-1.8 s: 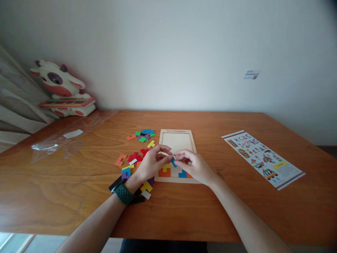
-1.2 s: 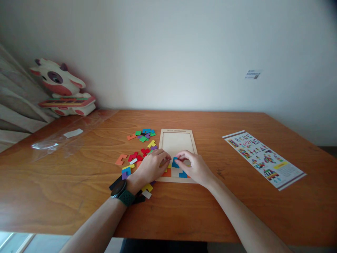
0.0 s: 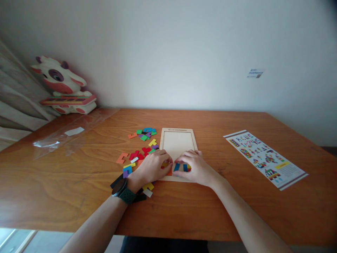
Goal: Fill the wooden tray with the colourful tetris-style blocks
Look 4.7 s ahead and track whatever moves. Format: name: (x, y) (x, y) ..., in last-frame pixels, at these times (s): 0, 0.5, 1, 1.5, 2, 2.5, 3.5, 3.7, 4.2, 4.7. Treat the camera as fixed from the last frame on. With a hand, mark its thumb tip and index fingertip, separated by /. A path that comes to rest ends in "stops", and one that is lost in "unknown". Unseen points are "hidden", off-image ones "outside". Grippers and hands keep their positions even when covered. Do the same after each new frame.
green square block: hidden hidden hidden hidden (150, 149) (153, 153) (146, 145) (146, 145) (146, 145) (141, 141)
left hand: (170, 163)/(171, 164) (170, 162)/(172, 162) (174, 161)/(172, 164) (171, 158)/(172, 159) (154, 149)/(155, 142) (152, 155)/(158, 147) (149, 146)/(149, 145) (151, 147)/(152, 140) (148, 145)/(148, 143) (146, 143)/(143, 142)
right hand: (174, 172)/(176, 165) (173, 169)/(174, 163) (183, 154)/(177, 153) (186, 152)/(183, 151) stops

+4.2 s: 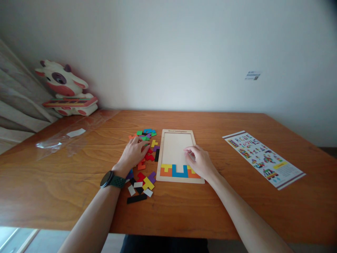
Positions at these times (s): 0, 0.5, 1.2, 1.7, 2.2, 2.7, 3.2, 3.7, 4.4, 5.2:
green square block: (147, 146) (142, 142) (153, 148) (174, 163) (179, 161) (180, 169) stops
left hand: (149, 145)/(148, 144) (147, 143)/(143, 143) (154, 144)/(153, 142) (173, 158)/(172, 158) (172, 163)/(176, 165) (171, 163)/(176, 164) (173, 163)/(177, 164) (163, 142)/(168, 149) (151, 159)/(148, 151) (148, 159)/(150, 153)
right hand: (187, 154)/(184, 152) (187, 153)/(184, 152) (186, 153)/(183, 152) (175, 160)/(174, 158) (179, 161)/(176, 159) (177, 162)/(179, 165) (179, 157)/(179, 167) (180, 154)/(179, 161) stops

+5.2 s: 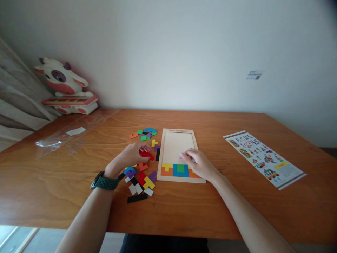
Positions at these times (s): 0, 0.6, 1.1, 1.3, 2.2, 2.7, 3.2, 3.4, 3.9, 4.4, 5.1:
red Z-shaped block: (148, 155) (149, 152) (149, 153) (149, 153) (169, 156) (167, 160) stops
red Z-shaped block: (143, 154) (144, 151) (145, 152) (144, 152) (167, 152) (162, 147) (165, 149) (169, 152) (174, 154) (173, 160) (172, 162)
left hand: (149, 158)/(151, 152) (147, 154)/(152, 149) (146, 156)/(152, 150) (147, 156)/(151, 149) (170, 156)/(167, 150) (166, 150)/(162, 147) (167, 151)/(165, 152) (171, 155)/(169, 155) (167, 156)/(169, 156) (163, 159)/(168, 158) (167, 157)/(168, 157)
right hand: (181, 154)/(181, 162) (181, 155)/(182, 163) (181, 155)/(180, 162) (181, 155)/(181, 162) (174, 158)/(173, 155) (169, 156)/(166, 157) (171, 154)/(168, 151) (172, 154)/(169, 150) (178, 152)/(175, 151) (178, 155)/(174, 155) (175, 157)/(171, 158)

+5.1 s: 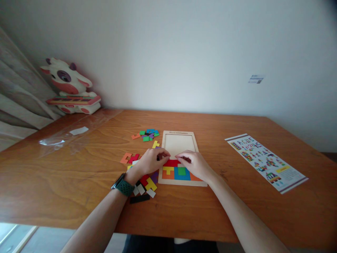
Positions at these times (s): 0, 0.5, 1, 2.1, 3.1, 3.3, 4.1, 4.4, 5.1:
red Z-shaped block: (134, 158) (134, 158) (134, 158) (138, 151) (139, 153) (139, 152) (137, 154) (140, 154) (142, 159)
orange U-shaped block: (146, 165) (146, 165) (146, 165) (146, 165) (153, 149) (151, 152) (150, 148) stops
left hand: (169, 158)/(170, 159) (156, 142)/(155, 142) (131, 159)/(135, 156) (142, 150)/(141, 151) (145, 152)/(142, 153) (143, 152)/(144, 152) (143, 153)/(144, 153) (137, 155)/(143, 154) (143, 160)/(147, 157)
right hand: (178, 158)/(173, 159) (180, 153)/(176, 153) (178, 154)/(176, 155) (166, 162)/(164, 162) (153, 150)/(155, 151) (153, 155)/(150, 151) (149, 164)/(147, 162) (149, 165)/(147, 161) (151, 162)/(149, 158)

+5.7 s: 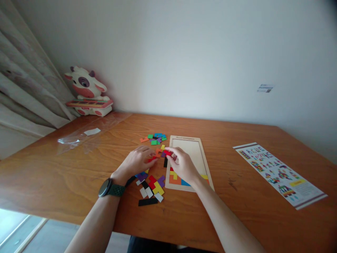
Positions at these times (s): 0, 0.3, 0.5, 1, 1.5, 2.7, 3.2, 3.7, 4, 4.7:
red Z-shaped block: (167, 153) (191, 154) (195, 155) (194, 157) (192, 168) stops
red Z-shaped block: (153, 159) (151, 160) (151, 160) (154, 160) (153, 161) (155, 161) (156, 159) (157, 161) (157, 158) (162, 156)
left hand: (155, 159)/(155, 157) (155, 161)/(157, 157) (154, 161)/(157, 157) (159, 160)/(158, 161) (159, 162)/(158, 163) (157, 162)/(158, 161) (159, 161)/(160, 159) (160, 162)/(160, 161) (158, 160)/(160, 158) (161, 156)/(164, 154)
right hand: (169, 156)/(165, 151) (189, 155)/(189, 154) (194, 156)/(193, 153) (194, 157)/(192, 156) (192, 164)/(191, 164) (193, 162)/(188, 160) (193, 161)/(188, 159) (193, 160)/(189, 160) (197, 154)/(193, 154) (193, 156)/(190, 155)

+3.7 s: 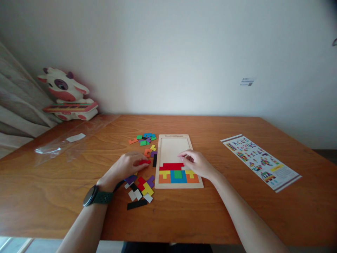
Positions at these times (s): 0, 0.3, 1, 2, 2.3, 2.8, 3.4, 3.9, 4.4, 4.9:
red Z-shaped block: (144, 162) (144, 159) (149, 157) (186, 164) (186, 166) stops
left hand: (148, 164)/(149, 162) (146, 161)/(149, 159) (148, 157)/(152, 154) (163, 171)/(167, 174) (163, 171)/(167, 173) (164, 173)/(169, 169) (163, 172)/(167, 173) (161, 170)/(166, 171) (160, 170)/(165, 169) (158, 168)/(163, 168)
right hand: (181, 158)/(177, 158) (184, 152)/(181, 151) (180, 154)/(178, 153) (187, 161)/(185, 162) (186, 164)/(185, 164) (187, 166)/(182, 162) (187, 153)/(180, 156) (187, 152)/(181, 156) stops

